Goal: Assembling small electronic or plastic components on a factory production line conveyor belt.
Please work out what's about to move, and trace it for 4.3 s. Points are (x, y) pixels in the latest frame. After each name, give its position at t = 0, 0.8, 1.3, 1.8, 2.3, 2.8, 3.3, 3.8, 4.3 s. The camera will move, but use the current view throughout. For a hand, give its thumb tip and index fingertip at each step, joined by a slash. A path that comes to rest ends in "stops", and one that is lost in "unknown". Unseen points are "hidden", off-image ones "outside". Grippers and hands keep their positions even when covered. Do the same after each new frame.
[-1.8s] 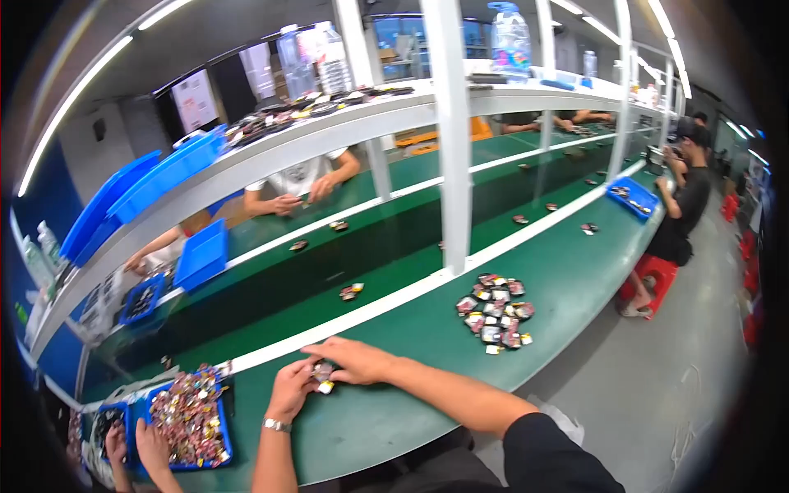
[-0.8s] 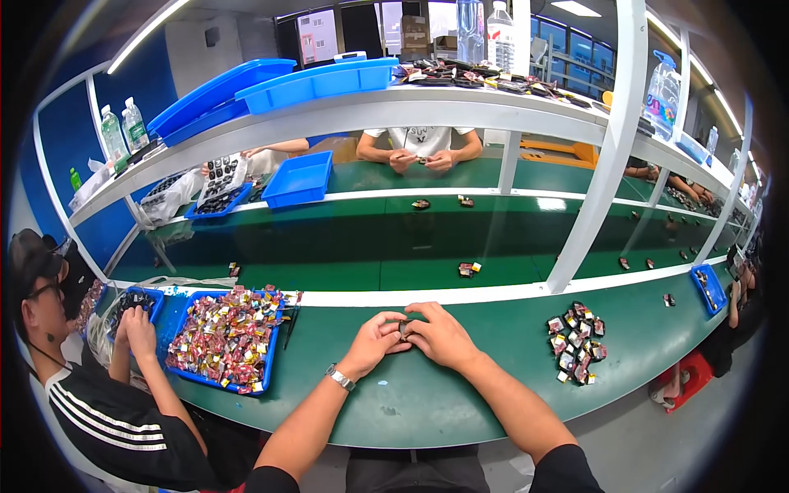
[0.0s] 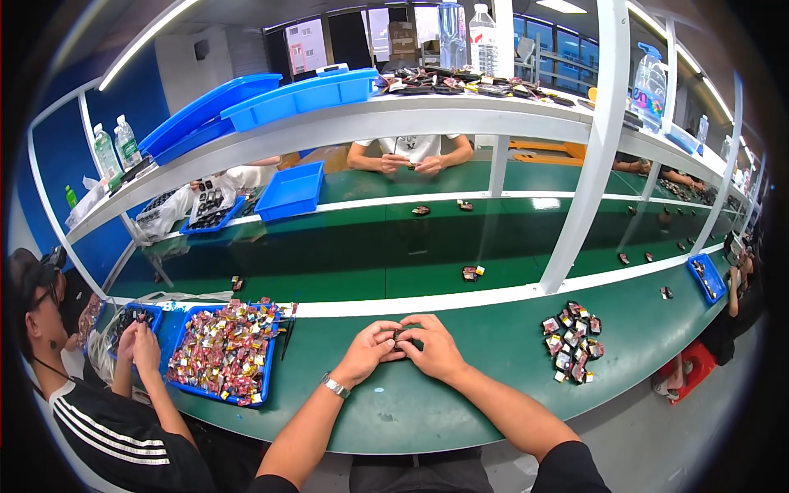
black casing with red circuit board: (399, 336) (402, 333) (408, 329) (403, 333) (403, 336) (412, 332) (432, 318) (452, 286) (452, 286)
black casing with red circuit board: (550, 325) (550, 325) (550, 325) (550, 325) (550, 325) (550, 325) (550, 325) (550, 325) (529, 326)
left hand: (394, 342)/(400, 329) (393, 339)/(398, 330) (392, 338)/(396, 327) (390, 338)/(393, 326) (392, 336)/(396, 327) (391, 337)/(395, 326) (383, 335)/(382, 316) (387, 337)/(391, 324) (394, 340)/(399, 330)
right hand: (403, 345)/(402, 340) (403, 345)/(399, 338) (400, 346)/(394, 336) (402, 343)/(400, 333) (400, 341)/(401, 332) (400, 340)/(405, 335) (394, 323)/(400, 319) (475, 285)/(474, 277) (529, 318)/(526, 312)

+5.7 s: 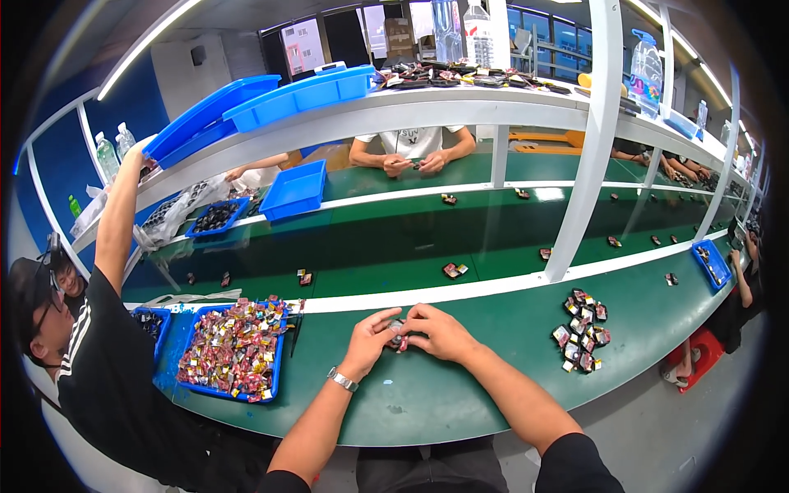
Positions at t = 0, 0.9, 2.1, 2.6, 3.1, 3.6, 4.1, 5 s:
left hand: (398, 328)/(402, 314) (400, 334)/(407, 330) (400, 334)/(402, 320) stops

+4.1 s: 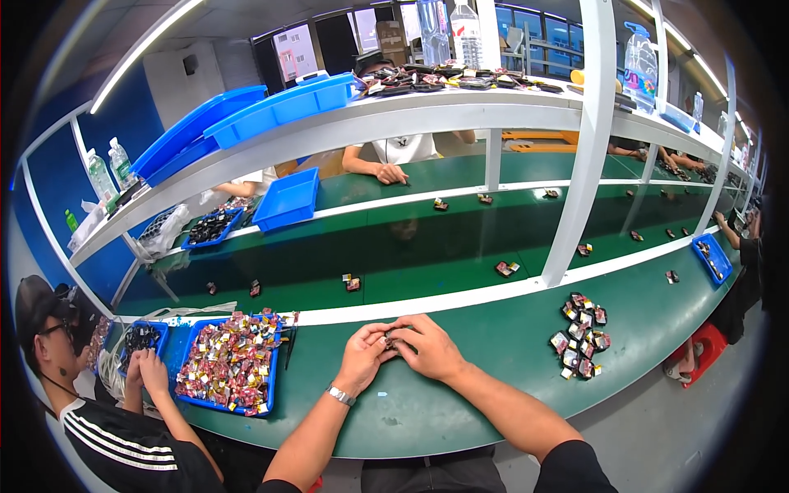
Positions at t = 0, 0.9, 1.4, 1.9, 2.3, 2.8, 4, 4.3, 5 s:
black casing with red circuit board: (391, 340) (396, 342) (385, 329) (387, 336) (415, 312) (470, 271) stops
black casing with red circuit board: hidden hidden hidden hidden hidden hidden (403, 340) (402, 338) (387, 327)
left hand: (385, 338)/(387, 328) (390, 339)/(393, 329) (391, 342)/(393, 326) (391, 344)/(393, 329) (373, 334)/(371, 315) (388, 337)/(391, 325) (392, 338)/(400, 325) (391, 337)/(398, 326) (383, 336)/(381, 313)
right hand: (400, 344)/(395, 335) (402, 342)/(400, 333) (399, 342)/(398, 333) (400, 342)/(400, 335) (401, 319)/(400, 306) (565, 288)/(562, 285) (409, 333)/(416, 331) (420, 312)/(425, 298) (445, 331)/(436, 314)

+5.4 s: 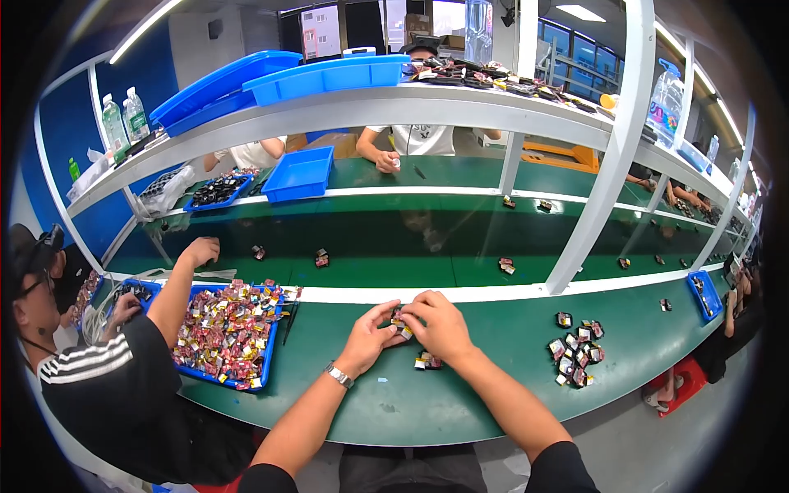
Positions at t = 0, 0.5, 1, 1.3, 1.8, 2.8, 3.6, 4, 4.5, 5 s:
black casing with red circuit board: (401, 319) (401, 325) (401, 328) (391, 324) (380, 329) (397, 323) (401, 326) stops
small red circuit board with battery: hidden hidden hidden (414, 324) (443, 318) (494, 304) stops
left hand: (395, 328)/(396, 302) (393, 322)/(401, 312) (392, 323)/(402, 316) (385, 319)/(393, 312) (378, 328)/(382, 312) (389, 322)/(392, 311) (393, 325)/(397, 314) (396, 329)/(402, 314) (396, 328)/(400, 320) (393, 325)/(399, 322)
right hand: (405, 323)/(405, 309) (417, 311)/(415, 294) (419, 318)/(412, 313) (414, 318)/(407, 314) (403, 327)/(402, 325) (402, 329)/(401, 320) (409, 335)/(410, 330) (408, 330)/(406, 325) (409, 331)/(408, 325) (405, 336)/(406, 329)

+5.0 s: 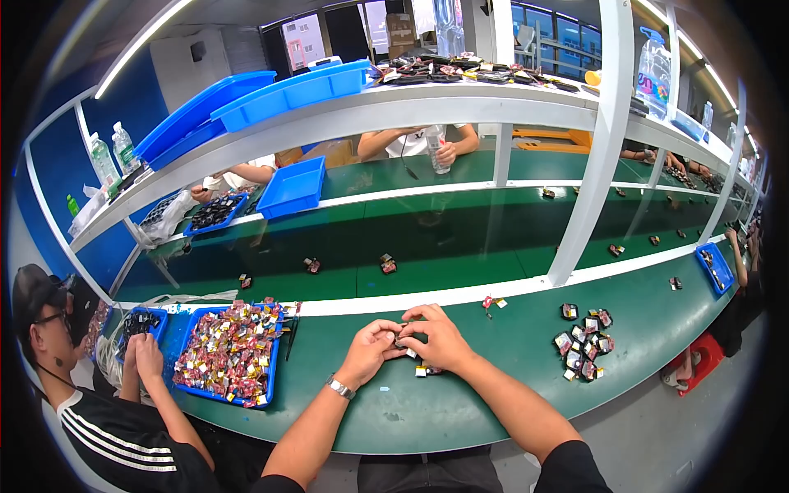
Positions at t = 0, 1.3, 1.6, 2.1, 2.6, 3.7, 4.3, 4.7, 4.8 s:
black casing with red circuit board: (402, 336) (400, 332) (400, 331) (396, 331) (397, 334) (482, 260) (502, 260) stops
black casing with red circuit board: (387, 263) (387, 263) (387, 263) (387, 263) (387, 263) (387, 263) (414, 303) (399, 341) (398, 339)
left hand: (392, 333)/(399, 329) (389, 334)/(393, 324) (389, 333)/(393, 323) (388, 331)/(391, 319) (391, 331)/(393, 322) (395, 334)/(397, 318) (415, 355)/(421, 350) (392, 329)/(398, 321) (388, 328)/(394, 321)
right hand: (405, 343)/(405, 336) (400, 341)/(395, 333) (400, 341)/(394, 333) (401, 338)/(401, 329) (400, 334)/(400, 328) (479, 255)/(487, 254) (424, 311)/(430, 283) (427, 329)/(427, 300) (463, 309)/(467, 297)

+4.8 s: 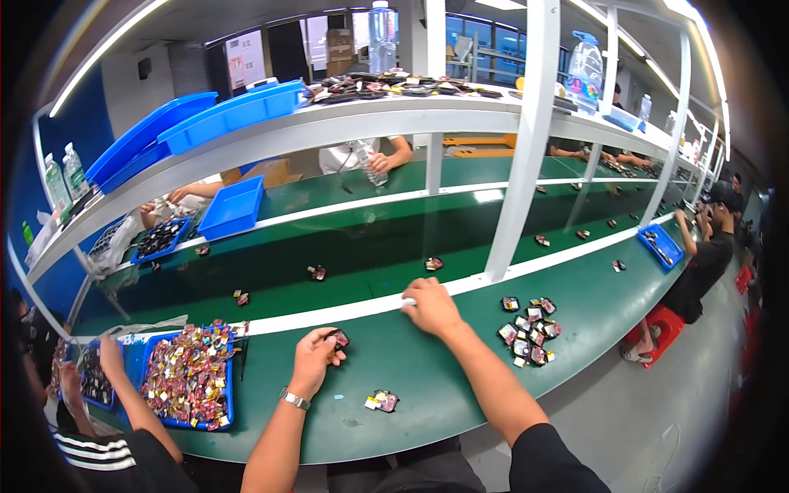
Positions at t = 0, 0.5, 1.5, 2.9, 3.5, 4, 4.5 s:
black casing with red circuit board: (338, 340) (321, 337) (367, 332) (337, 333) stops
right hand: (404, 314)/(406, 303) (360, 340)/(357, 330) (345, 353)/(346, 348) (347, 350)/(343, 345) stops

